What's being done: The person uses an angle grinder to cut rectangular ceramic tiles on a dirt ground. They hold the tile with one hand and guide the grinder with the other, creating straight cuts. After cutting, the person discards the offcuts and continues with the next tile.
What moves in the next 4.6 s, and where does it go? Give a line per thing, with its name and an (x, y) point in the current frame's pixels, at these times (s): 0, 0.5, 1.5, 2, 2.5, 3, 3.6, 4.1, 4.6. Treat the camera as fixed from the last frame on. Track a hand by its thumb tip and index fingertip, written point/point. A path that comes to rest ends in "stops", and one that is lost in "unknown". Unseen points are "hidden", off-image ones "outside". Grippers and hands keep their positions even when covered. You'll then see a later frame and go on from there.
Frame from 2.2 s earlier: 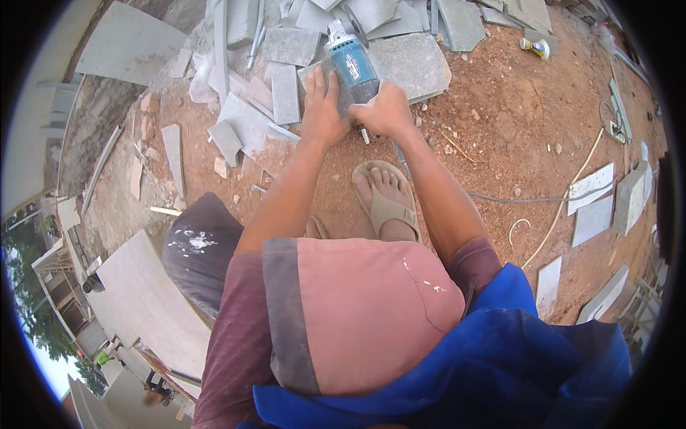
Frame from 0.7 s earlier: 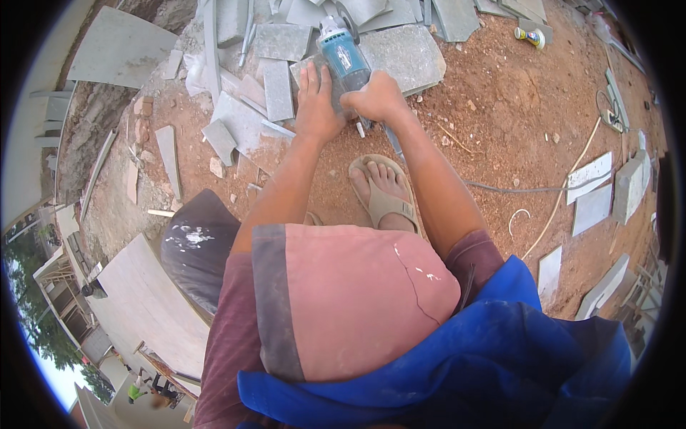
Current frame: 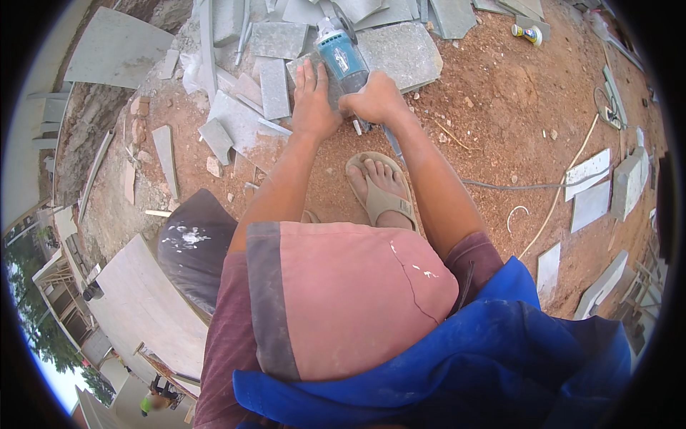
teal angle grinder: (343, 59) (344, 61) (346, 62) (347, 63) (350, 67) (348, 66) (349, 67) (351, 69) (352, 72)
right hand: (346, 106)/(364, 101) (349, 110)/(366, 104) (350, 110)/(367, 103) (350, 111)/(366, 105) (353, 117)/(370, 109) (352, 116)/(369, 109) (355, 118)/(372, 111) (357, 120)/(372, 112) (359, 124)/(374, 116)

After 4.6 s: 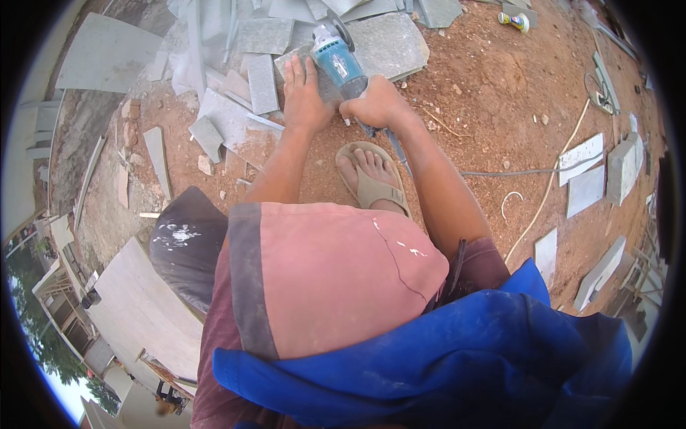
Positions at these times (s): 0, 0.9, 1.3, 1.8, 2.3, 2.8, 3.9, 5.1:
teal angle grinder: (339, 63) (342, 69) (342, 69) (343, 70) (345, 72) (345, 74) (348, 79) (350, 85)
right hand: (347, 114)/(362, 106) (351, 118)/(365, 110) (350, 117)/(363, 110) (352, 119)/(366, 111) (352, 120)/(367, 113) (353, 122)/(368, 113) (356, 128)/(370, 119) (357, 133)/(370, 124)

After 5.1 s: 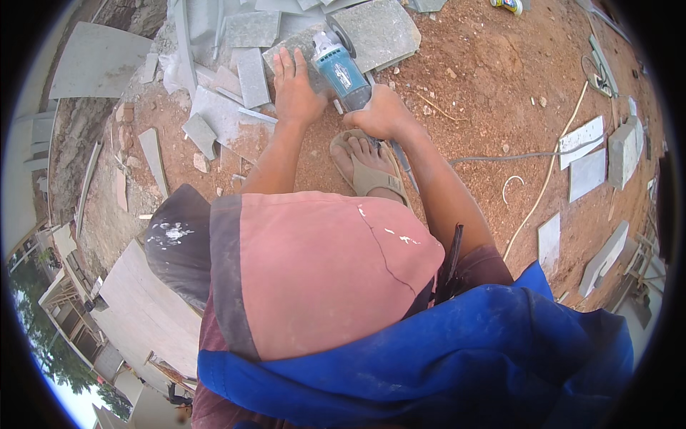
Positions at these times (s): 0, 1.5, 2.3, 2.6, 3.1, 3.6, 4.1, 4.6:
teal angle grinder: (341, 73) (345, 80) (347, 83) (347, 85) (349, 88) (354, 91) (405, 81) (460, 84)
right hand: (350, 121)/(364, 112) (354, 129)/(368, 121) (355, 135)/(370, 124) (355, 137)/(372, 125) (356, 138)/(372, 129) (359, 141)/(373, 129) (398, 131)/(409, 115) (442, 123)/(450, 116)

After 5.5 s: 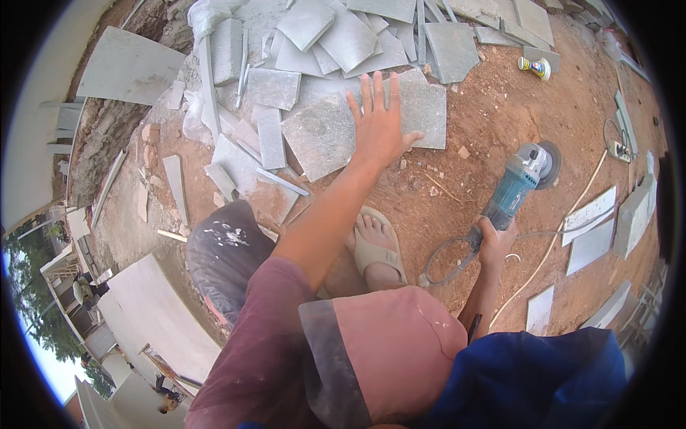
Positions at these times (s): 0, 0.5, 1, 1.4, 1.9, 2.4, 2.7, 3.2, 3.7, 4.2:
teal angle grinder: (514, 187) (483, 168) (451, 160) (403, 141) (359, 125) (340, 112) (339, 116) (348, 117) (341, 112) (343, 113)
grey stone tile: (322, 137) (329, 127) (336, 118) (333, 121) (325, 120) stops
left hand: (408, 135)/(382, 77) (368, 155)/(293, 122) (328, 165)/(307, 95) (326, 165)/(311, 98) (336, 157)/(299, 103) stops
right hand: (481, 217)/(489, 210) (456, 207)/(466, 195) (428, 205)/(439, 190) (393, 192)/(406, 173) (360, 177)/(383, 158) (342, 162)/(370, 146) (344, 164)/(367, 147) (347, 167)/(369, 155) (345, 161)/(366, 148) (346, 161)/(365, 153)

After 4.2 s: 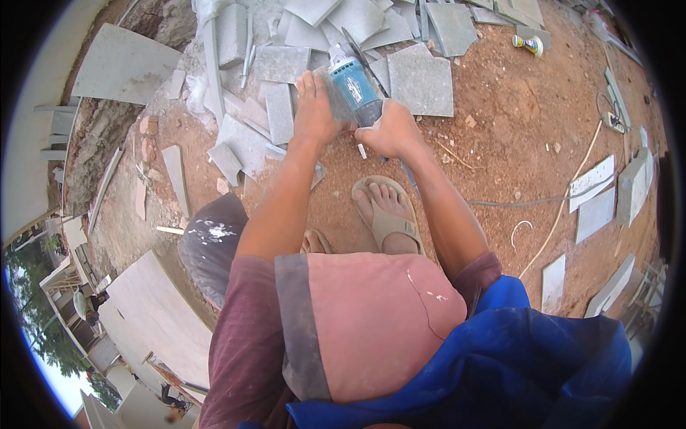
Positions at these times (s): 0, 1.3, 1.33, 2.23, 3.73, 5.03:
teal angle grinder: (355, 85) (358, 90) (357, 90) (361, 98) (364, 103) (366, 105)
right hand: (359, 131)/(377, 124) (366, 139)/(383, 133) (365, 139)/(383, 132) (369, 147)/(386, 136) (373, 151)/(389, 144) (376, 155)/(389, 144)

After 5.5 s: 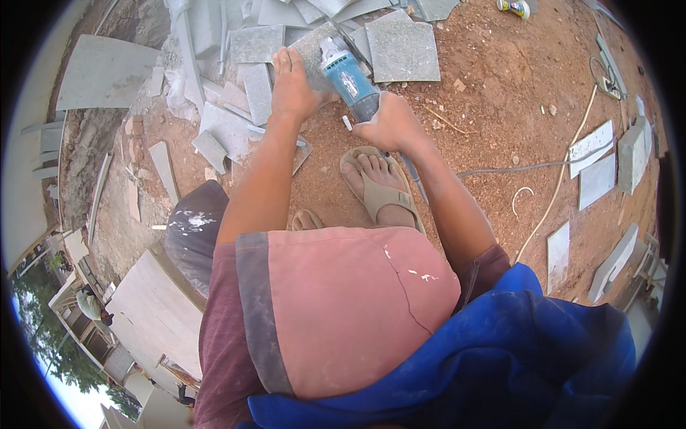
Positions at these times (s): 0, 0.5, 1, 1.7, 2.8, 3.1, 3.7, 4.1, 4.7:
teal angle grinder: (348, 78) (352, 82) (353, 82) (354, 85) (359, 91) (359, 90) (362, 95) (366, 98) (412, 43)
right hand: (364, 127)/(377, 115) (368, 132)/(381, 122) (368, 131)/(379, 123) (369, 135)/(383, 123) (372, 143)/(388, 131) (372, 142)/(387, 130) (372, 146)/(388, 130) (372, 149)/(388, 131) (409, 97)/(421, 87)

